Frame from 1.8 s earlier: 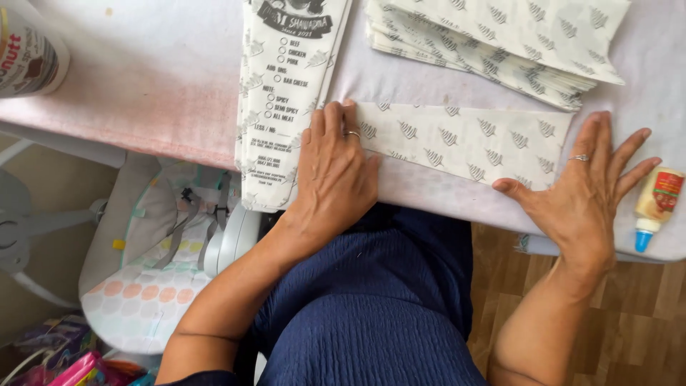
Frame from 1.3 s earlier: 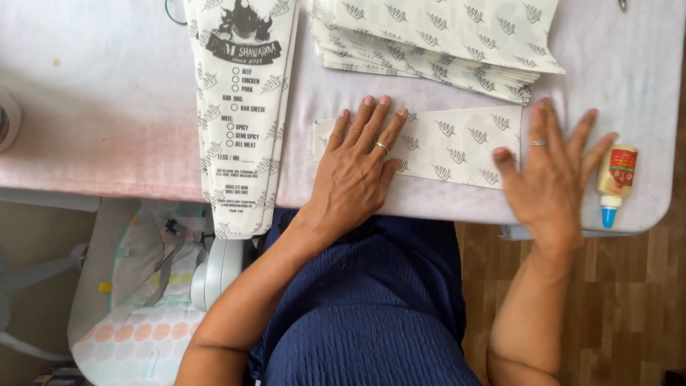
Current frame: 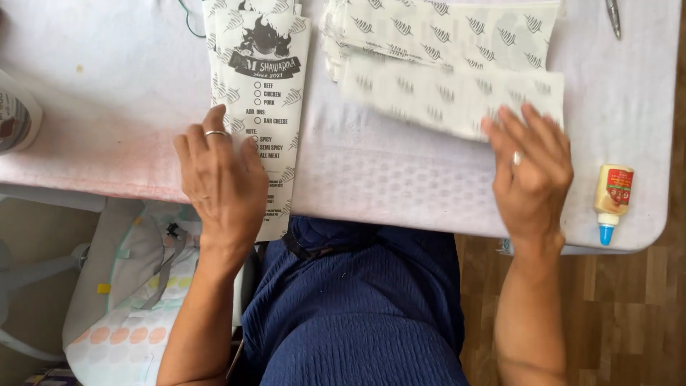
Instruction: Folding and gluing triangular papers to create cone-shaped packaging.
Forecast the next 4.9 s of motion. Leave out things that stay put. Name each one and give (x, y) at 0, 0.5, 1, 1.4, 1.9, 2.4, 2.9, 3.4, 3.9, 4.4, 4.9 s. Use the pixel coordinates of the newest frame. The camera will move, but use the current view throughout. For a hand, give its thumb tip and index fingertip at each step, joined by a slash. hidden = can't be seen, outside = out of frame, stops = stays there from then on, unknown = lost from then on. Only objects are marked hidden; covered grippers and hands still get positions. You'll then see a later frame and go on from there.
glue bottle with blue tip: (613, 198) (611, 197) (618, 228) (532, 207) (596, 220) (465, 196) (501, 180) (610, 193) stops
leaf-printed paper wrapper: (459, 96) (452, 167) (463, 166) (457, 166) (458, 166) (449, 168) stops
left hand: (246, 139)/(218, 108) (396, 191)/(402, 168) (402, 167)/(387, 173) (398, 161)/(389, 160) (397, 159)/(387, 160) (392, 145)/(383, 153) (397, 162)/(384, 169) (392, 192)/(391, 189) (394, 192)/(398, 190) (369, 197)/(381, 185) (386, 205)/(392, 193)
right hand: (505, 130)/(487, 121) (606, 197)/(647, 188) (613, 235)/(634, 221) (525, 206)/(546, 198) (594, 216)/(616, 222) (458, 198)/(479, 187) (515, 181)/(526, 173) (540, 200)/(534, 200) (513, 200)/(507, 202) (495, 225)/(494, 194) (452, 191)/(468, 189)

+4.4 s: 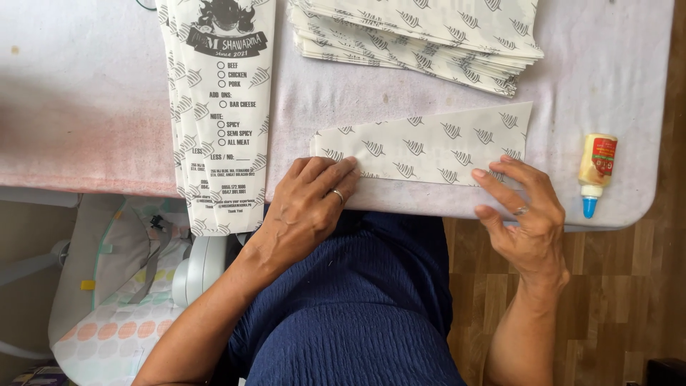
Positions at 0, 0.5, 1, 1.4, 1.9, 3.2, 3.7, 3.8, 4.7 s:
glue bottle with blue tip: (596, 169) (596, 169) (596, 169) (596, 169) (596, 169) (596, 169) (596, 169) (596, 169) (526, 182)
leaf-printed paper wrapper: (427, 147) (426, 145) (428, 147) (423, 149) (426, 151) (351, 157) (225, 96) (220, 99) (220, 99)
leaf-printed paper wrapper: (427, 18) (427, 18) (427, 18) (427, 18) (427, 18) (427, 18) (426, 121) (428, 138) (433, 144)
left hand: (346, 182)/(358, 169) (363, 190)/(370, 177) (411, 153)/(413, 120) (358, 169)/(349, 129) (380, 183)/(395, 134) (294, 166)/(288, 159) (249, 115)/(250, 92) (340, 144)/(341, 119) (378, 149)/(371, 146)
right hand: (478, 207)/(478, 174) (434, 173)/(451, 169) (441, 181)/(470, 105) (443, 173)/(469, 105) (374, 238)/(404, 137) (505, 69)/(505, 40) (460, 156)/(446, 145) (490, 165)/(488, 148) (519, 183)/(552, 174)

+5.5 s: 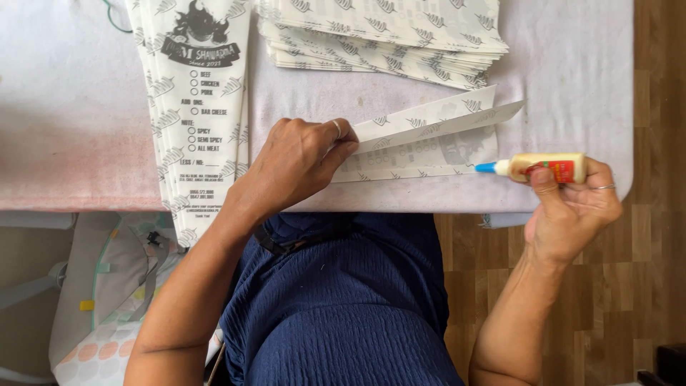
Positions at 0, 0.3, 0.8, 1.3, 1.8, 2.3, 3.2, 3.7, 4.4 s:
glue bottle with blue tip: (540, 168) (437, 169) (432, 156) (579, 162) stops
leaf-printed paper wrapper: (407, 139) (397, 143) (401, 141) (390, 150) (392, 146) (393, 147) (389, 145) (387, 148) (386, 150)
left hand: (352, 143)/(347, 146) (347, 137)/(343, 139) (350, 143)/(349, 147) (348, 179)/(343, 170) (325, 178)/(338, 168) (337, 192)/(346, 171) (365, 165)/(385, 131) (284, 175)/(271, 130) (382, 218)/(388, 153)
right hand: (539, 168)/(564, 169) (434, 171)/(461, 162) (441, 158)/(466, 161) (530, 158)/(524, 167) (471, 174)/(464, 175) (453, 184)/(452, 170) (419, 175)/(429, 113) (426, 184)/(475, 94) (476, 187)/(519, 143)

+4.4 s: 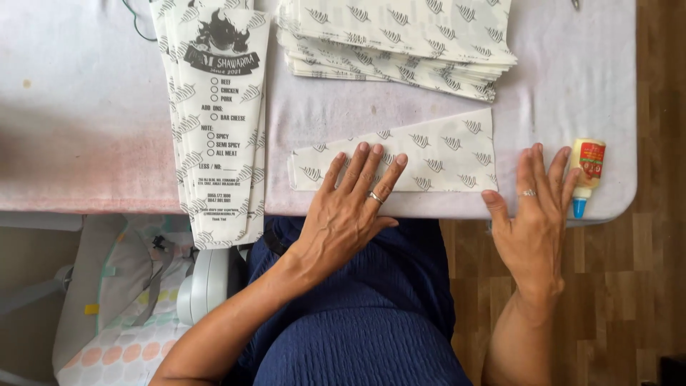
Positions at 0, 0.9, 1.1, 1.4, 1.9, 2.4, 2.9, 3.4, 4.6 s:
glue bottle with blue tip: (585, 172) (585, 172) (585, 172) (585, 172) (585, 172) (585, 172) (585, 172) (585, 172) (502, 194)
leaf-printed paper wrapper: (399, 157) (398, 156) (397, 158) (395, 173) (393, 178) (395, 178) (392, 197) (215, 122) (218, 121)
leaf-printed paper wrapper: (405, 24) (405, 24) (405, 24) (405, 24) (405, 24) (405, 24) (405, 24) (411, 92) (425, 160)
left hand: (393, 223)/(401, 159) (402, 216)/(405, 170) (400, 217)/(404, 172) (393, 214)/(396, 195) (389, 208)/(398, 207) (390, 217)/(400, 208) (364, 211)/(368, 186) (200, 127)/(202, 121) (365, 151)/(355, 154)
right hand: (487, 193)/(528, 151) (479, 184)/(479, 190) (461, 192)/(464, 189) (444, 206)/(443, 205) (445, 207)/(445, 210) (409, 228)/(429, 200) (543, 141)/(532, 131) (467, 115)/(449, 108) (489, 195)/(510, 188)

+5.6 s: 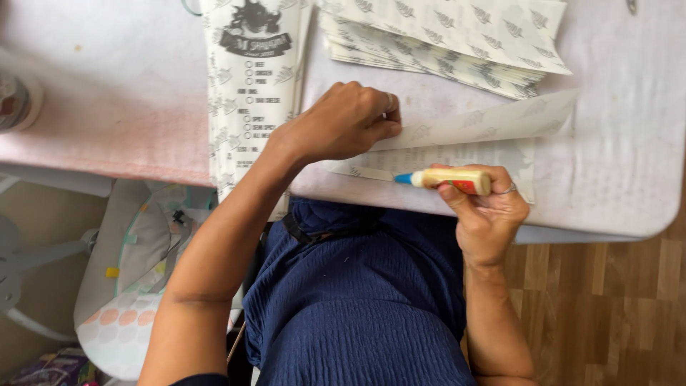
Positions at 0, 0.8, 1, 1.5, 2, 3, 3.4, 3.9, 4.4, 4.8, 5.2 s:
glue bottle with blue tip: (450, 179) (605, 188) (612, 189) (612, 189) (612, 189) (612, 189) (612, 189) (612, 189) (637, 209) (583, 206) (610, 215)
leaf-printed paper wrapper: (439, 150) (437, 157) (438, 154) (437, 153) (433, 154) (409, 186) (257, 98) (250, 102) stops
leaf-printed paper wrapper: (450, 24) (450, 24) (450, 24) (450, 24) (450, 24) (456, 21) (466, 117) (456, 155) (462, 153) (459, 152) (457, 151)
left hand: (396, 126)/(386, 128) (396, 174)/(388, 174) (394, 173)/(393, 171) (385, 192)/(402, 175) (355, 190)/(340, 187) (400, 203)/(436, 169) (216, 104)/(210, 77) (400, 174)/(400, 156) (403, 150)/(390, 152) (399, 140)/(387, 141) (398, 137)/(387, 140)
right hand: (433, 183)/(457, 177) (603, 188)/(640, 163) (534, 183)/(531, 191) (473, 176)/(467, 165) (437, 188)/(462, 118) (503, 72)/(517, 30) (541, 140)/(512, 138) (618, 188)/(655, 170) (635, 225)/(668, 210) (573, 203)/(603, 204) (605, 210)/(632, 220)

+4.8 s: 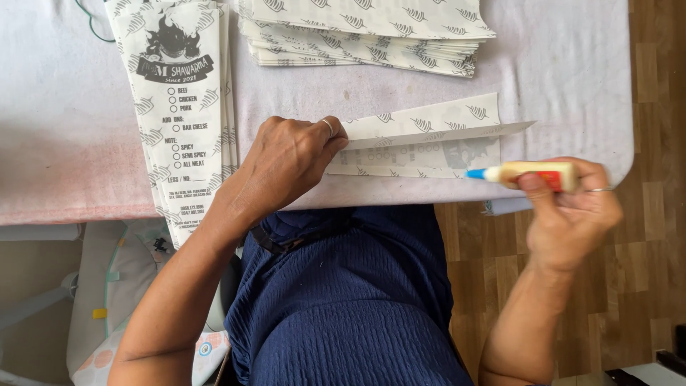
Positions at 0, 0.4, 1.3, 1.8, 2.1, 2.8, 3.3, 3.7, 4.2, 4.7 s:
glue bottle with blue tip: (531, 176) (560, 179) (332, 163) (430, 219) (556, 201) (565, 149) (565, 149) (606, 149) (466, 156) (554, 162)
leaf-printed paper wrapper: (407, 139) (404, 138) (405, 140) (397, 144) (399, 143) (177, 105) (184, 109) stops
leaf-printed paper wrapper: (370, 13) (370, 13) (370, 13) (370, 13) (370, 13) outside (378, 134) (385, 135) (393, 129) (391, 129)
left hand: (341, 138)/(329, 141) (339, 135)/(329, 140) (336, 125)/(328, 131) (350, 200)/(355, 165) (355, 207)/(355, 167) (179, 172)/(169, 160) (326, 166)/(326, 144) (331, 162)/(334, 146) (325, 129)/(312, 134) (321, 127)/(310, 132)
right hand: (527, 172)/(555, 168) (559, 173)/(587, 179) (335, 166)/(355, 147) (460, 202)/(438, 198) (580, 190)/(576, 188) (415, 58)/(415, 9) (501, 139)/(499, 125) (583, 151)/(613, 140) (463, 157)/(486, 150) (556, 157)/(580, 162)

